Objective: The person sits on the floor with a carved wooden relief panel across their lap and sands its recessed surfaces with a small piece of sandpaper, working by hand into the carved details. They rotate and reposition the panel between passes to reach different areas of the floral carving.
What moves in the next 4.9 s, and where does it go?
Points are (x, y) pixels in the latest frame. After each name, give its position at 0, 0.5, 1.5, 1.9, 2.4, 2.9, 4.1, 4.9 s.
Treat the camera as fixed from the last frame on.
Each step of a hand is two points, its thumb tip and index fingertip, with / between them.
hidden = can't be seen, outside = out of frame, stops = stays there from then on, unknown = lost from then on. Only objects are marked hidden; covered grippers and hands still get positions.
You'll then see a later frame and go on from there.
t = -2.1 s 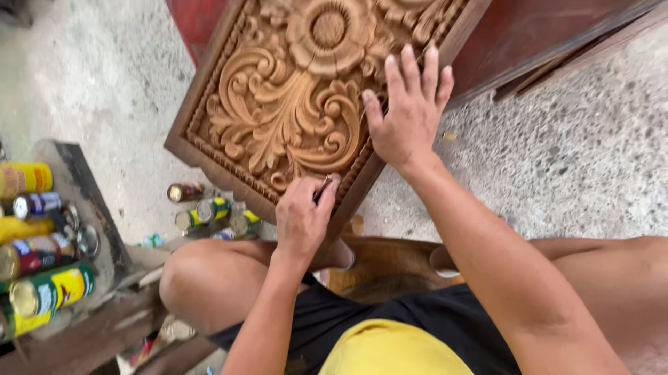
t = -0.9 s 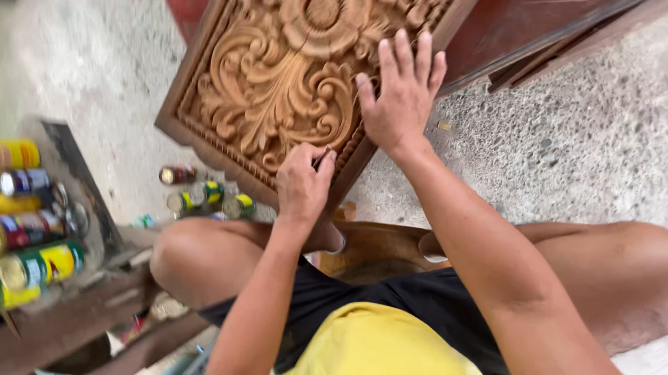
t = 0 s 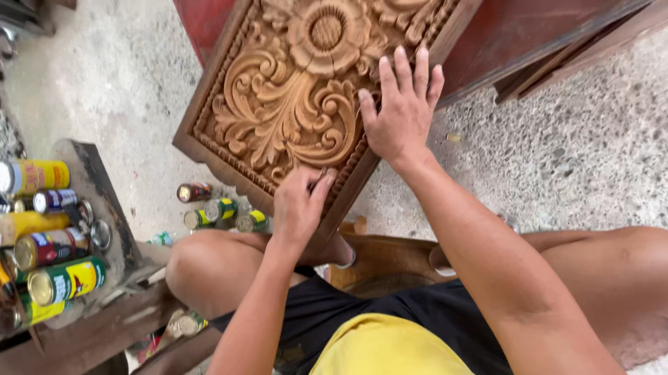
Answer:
small folded maroon sandpaper piece: (316, 183) (328, 176) (320, 190) (323, 186) (319, 176) (311, 184) (324, 160) (307, 135)
left hand: (326, 176)/(317, 179) (339, 169)/(331, 169) (324, 191)/(318, 187) (326, 184)/(321, 181) (323, 178)/(315, 178) (318, 181)/(311, 178) (334, 160)/(326, 164) (307, 121)/(313, 127)
right hand: (355, 81)/(383, 41) (356, 82)/(384, 41) (356, 82)/(383, 42) (357, 84)/(384, 42) (359, 80)/(387, 42) (357, 81)/(384, 39) (357, 82)/(384, 42) (361, 87)/(376, 61)

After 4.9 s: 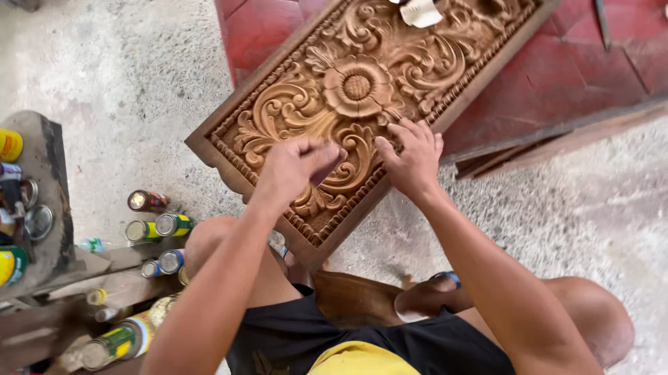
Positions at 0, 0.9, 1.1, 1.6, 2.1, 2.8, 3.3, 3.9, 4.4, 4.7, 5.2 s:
small folded maroon sandpaper piece: (328, 166) (364, 144) (363, 149) (371, 152) (374, 146) (345, 172) (334, 212) (333, 211) (338, 215) (327, 213) (340, 217)
left hand: (333, 154)/(332, 161) (349, 138)/(351, 132) (346, 140)/(350, 133) (368, 158)/(361, 140) (354, 145)/(350, 137) (355, 185)/(358, 177) (321, 214)/(341, 201) (319, 217)/(336, 205) (323, 222)/(342, 206) (323, 211)/(337, 203) (332, 214)/(343, 209)
right hand: (378, 139)/(391, 123) (363, 162)/(391, 125) (377, 150)/(373, 148) (379, 159)/(380, 149) (368, 164)/(375, 152) (368, 174)/(362, 173) (364, 131)/(392, 106) stops

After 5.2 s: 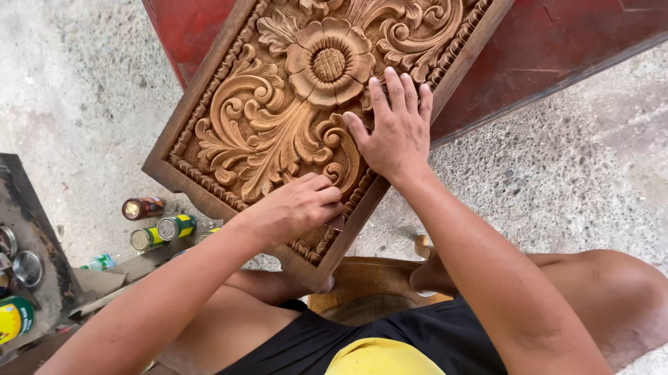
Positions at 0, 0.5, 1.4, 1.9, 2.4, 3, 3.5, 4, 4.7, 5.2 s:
small folded maroon sandpaper piece: (335, 220) (328, 218) (335, 215) (316, 221) (334, 220) (328, 210) (304, 211) (304, 212) (307, 200) (311, 197)
left hand: (325, 218)/(337, 209) (319, 220)/(331, 209) (319, 217)/(334, 207) (319, 219)/(330, 208) (321, 217)/(333, 207) (315, 213)/(328, 202) (321, 212)/(314, 208) (317, 203)/(303, 207) (319, 200)/(303, 204) (326, 191)/(310, 191)

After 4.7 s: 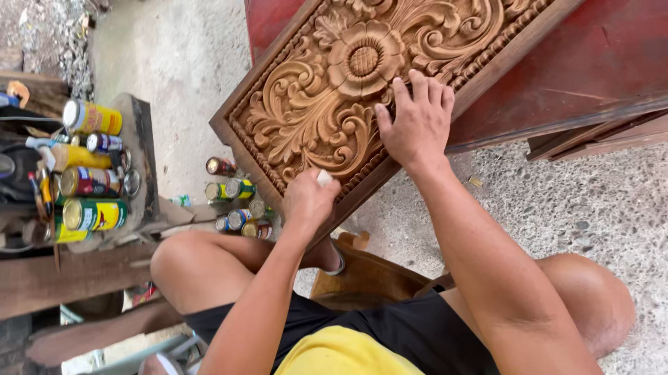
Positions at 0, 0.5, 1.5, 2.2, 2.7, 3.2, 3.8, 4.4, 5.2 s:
small folded maroon sandpaper piece: (325, 180) (328, 178) (338, 189) (380, 180) (372, 192) (360, 194) stops
left hand: (334, 183)/(322, 183) (341, 176)/(330, 173) (338, 189)/(331, 189) (314, 101)/(280, 61) (322, 107)/(300, 76) stops
right hand: (372, 102)/(396, 69) (376, 102)/(396, 77) (386, 102)/(403, 73) (376, 187)/(376, 172) (387, 181)/(359, 188) (378, 180)/(345, 186) (374, 179)/(347, 187) (381, 179)/(352, 185) (377, 194)/(354, 186)

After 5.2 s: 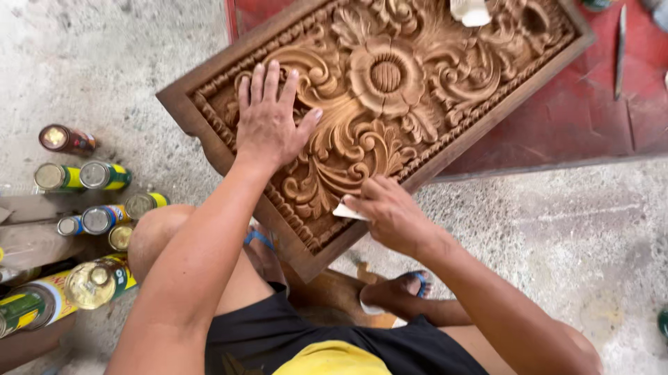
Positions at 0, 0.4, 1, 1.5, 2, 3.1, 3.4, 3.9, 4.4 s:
small folded maroon sandpaper piece: (350, 210) (349, 211) (358, 209) (350, 214) (358, 205) (460, 216) (410, 236) (342, 199) (351, 185)
left hand: (320, 111)/(292, 67) (319, 110)/(289, 66) (320, 109)/(291, 65) (320, 110)/(292, 68) (317, 111)/(291, 69) (339, 219)/(344, 190) (275, 238)/(252, 213) (315, 255)/(272, 222) (314, 256)/(275, 220)
right hand: (372, 211)/(346, 200) (373, 209)/(345, 201) (381, 209)/(351, 205) (373, 203)/(344, 206) (372, 206)/(352, 201) (450, 216)/(447, 208) (405, 230)/(401, 224) (343, 198)/(356, 199) (345, 203)/(352, 202)

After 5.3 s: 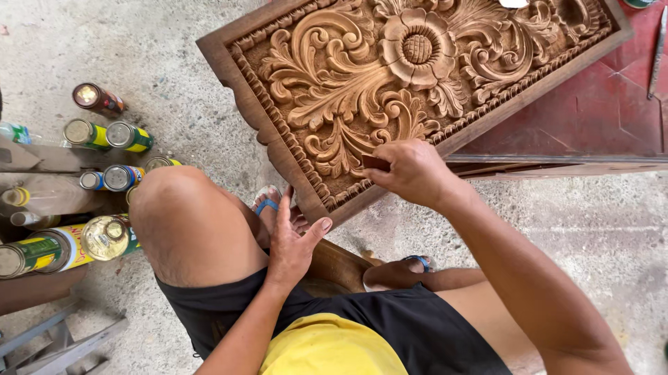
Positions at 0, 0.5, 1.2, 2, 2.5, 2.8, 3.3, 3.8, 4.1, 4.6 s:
carved wooden relief panel: (415, 52) (415, 52) (415, 52) (415, 52) (415, 52) (415, 52) (415, 52) (418, 53) (415, 90) (447, 61)
small folded maroon sandpaper piece: (376, 164) (355, 167) (375, 160) (354, 169) (391, 153) (380, 167) (435, 185) (439, 156) (449, 168) (375, 185)
left hand: (328, 222)/(294, 185) (326, 222)/(294, 185) (326, 222)/(293, 185) (320, 223)/(287, 187) (316, 222)/(283, 190) (293, 202)/(276, 183) (267, 150)/(272, 145) (318, 216)/(319, 211) (378, 282)/(374, 291) (383, 202)/(381, 174)
right hand: (365, 174)/(377, 175) (352, 173)/(370, 176) (364, 170)/(377, 168) (351, 173)/(361, 169) (380, 159)/(385, 154) (365, 172)/(371, 173) (429, 169)/(444, 162) (435, 148)/(460, 143) (437, 157)/(455, 148) (373, 243)/(411, 199)

